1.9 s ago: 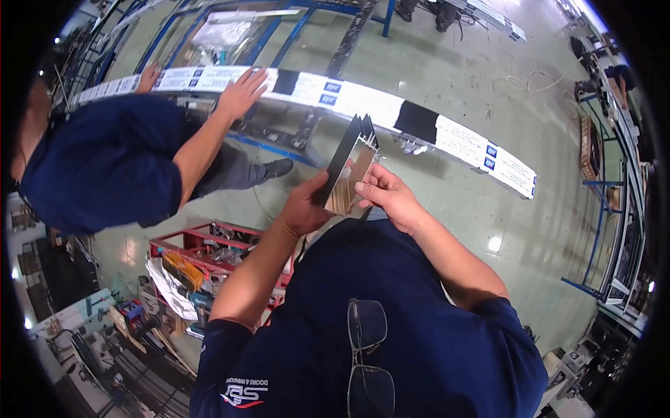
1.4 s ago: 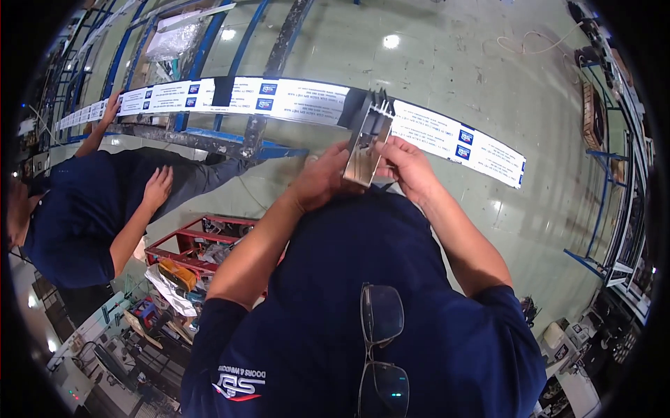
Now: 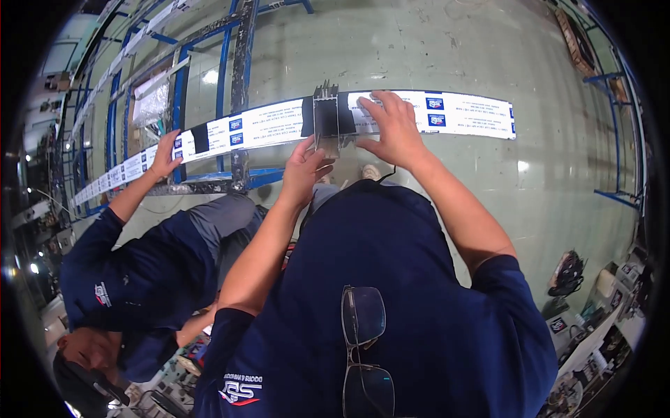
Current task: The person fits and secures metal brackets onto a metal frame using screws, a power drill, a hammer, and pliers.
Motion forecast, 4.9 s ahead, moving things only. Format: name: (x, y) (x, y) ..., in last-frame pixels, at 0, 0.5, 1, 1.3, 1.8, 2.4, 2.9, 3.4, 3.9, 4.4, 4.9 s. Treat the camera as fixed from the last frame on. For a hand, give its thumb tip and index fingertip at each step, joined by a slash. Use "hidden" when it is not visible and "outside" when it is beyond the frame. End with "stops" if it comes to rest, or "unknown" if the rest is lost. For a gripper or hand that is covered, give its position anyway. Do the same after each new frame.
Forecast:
dark hollow aluminium profile piece: (327, 118) (321, 124) (321, 124) (322, 124) (322, 123) (324, 123) (330, 121) (333, 122) (347, 127) (379, 128) (384, 118)
left hand: (321, 150)/(316, 136) (317, 153)/(308, 136) (319, 156)/(309, 136) (319, 157)/(309, 135) (319, 157)/(308, 135) (323, 162)/(309, 119) (328, 158)/(314, 118) (335, 159)/(320, 119) (342, 164)/(327, 123) (269, 142)/(242, 111) (192, 146)/(173, 142)
right hand: (363, 139)/(364, 100) (326, 97)/(338, 78) (322, 96)/(333, 88) (323, 95)/(332, 83) (323, 95)/(331, 84) (325, 94)/(334, 84) (338, 99)/(349, 77) (331, 106)/(351, 78) (352, 101)/(375, 83) (380, 108)/(398, 86) (380, 97)/(400, 79)

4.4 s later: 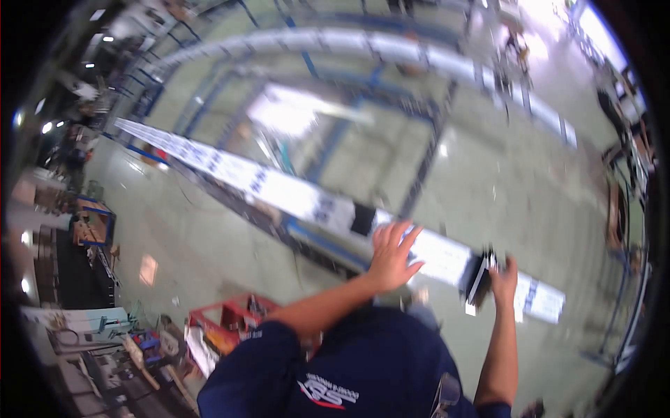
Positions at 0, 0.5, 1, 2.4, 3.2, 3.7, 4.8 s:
dark hollow aluminium profile piece: (481, 280) (484, 272) (490, 274) (474, 275) (466, 277) (459, 262) (466, 268)
silver aluminium bracket piece: hidden hidden hidden hidden (503, 351) (503, 351) (502, 321)
left hand: (422, 265)/(419, 228) (321, 209)/(300, 190) (250, 215)/(231, 213) (298, 312)/(282, 302) (484, 256)/(473, 235) (473, 242)/(470, 226) (483, 253)/(478, 235)
right hand: (490, 267)/(506, 254) (493, 258)/(508, 248) (497, 260)/(511, 250) (482, 256)/(500, 243) (476, 260)/(499, 249) (481, 246)/(502, 239) (475, 310)/(476, 304)

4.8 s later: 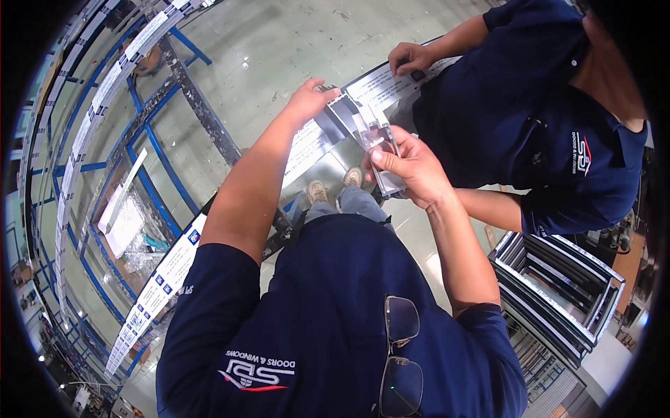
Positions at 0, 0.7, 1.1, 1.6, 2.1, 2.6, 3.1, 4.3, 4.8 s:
silver aluminium bracket piece: (380, 152) (350, 115) (346, 110) (346, 111) (375, 117) (377, 118) (374, 120) (368, 94) (371, 80)
right hand: (369, 151)/(367, 142) (356, 135)/(367, 115) (359, 128)/(369, 104) (360, 133)/(368, 107) (376, 117)/(382, 105) (374, 117)/(381, 105) (370, 123)/(382, 107) (376, 104)/(354, 95) (372, 90)/(386, 71)

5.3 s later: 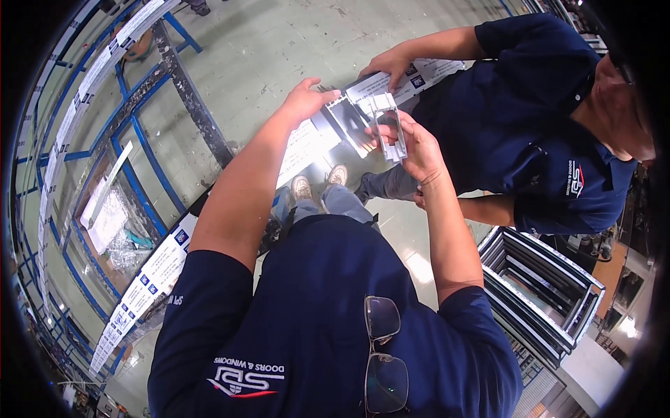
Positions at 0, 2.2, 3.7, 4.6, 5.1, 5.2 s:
dark hollow aluminium profile piece: (349, 123) (372, 113) hidden (343, 118) stops
silver aluminium bracket piece: (386, 129) (392, 100) (351, 120) stops
left hand: (340, 94)/(317, 82) (365, 97)/(359, 89) unknown
right hand: (403, 119)/(381, 110) (390, 125)/(401, 103) (352, 137)/(367, 120) stops

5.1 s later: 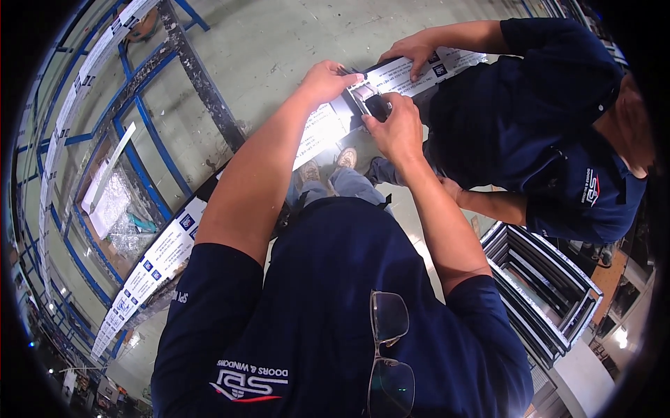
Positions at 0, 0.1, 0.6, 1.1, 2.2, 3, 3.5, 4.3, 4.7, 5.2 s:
right hand: (369, 118)/(385, 101) (367, 117)/(384, 99) (365, 110)/(391, 93) (357, 103)/(376, 95) (367, 123)/(387, 112) stops

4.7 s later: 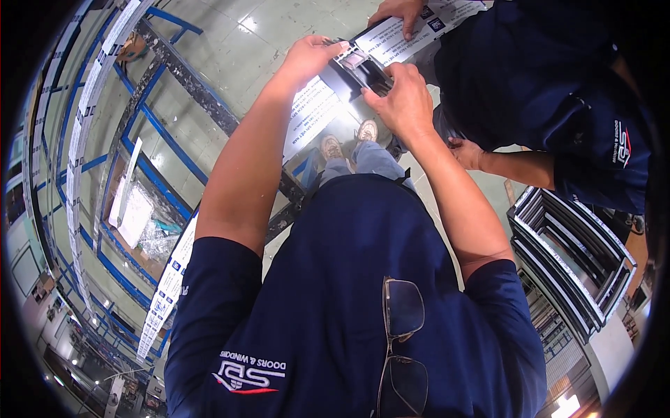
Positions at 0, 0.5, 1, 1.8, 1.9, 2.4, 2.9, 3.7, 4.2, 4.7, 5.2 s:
right hand: (369, 92)/(388, 74) (368, 93)/(387, 74) (367, 93)/(384, 74) (368, 92)/(386, 73) (368, 92)/(386, 73) (365, 91)/(384, 73) (365, 88)/(384, 70) (346, 63)/(373, 68) (362, 69)/(382, 69) (377, 98)/(389, 106) (378, 99)/(386, 110)

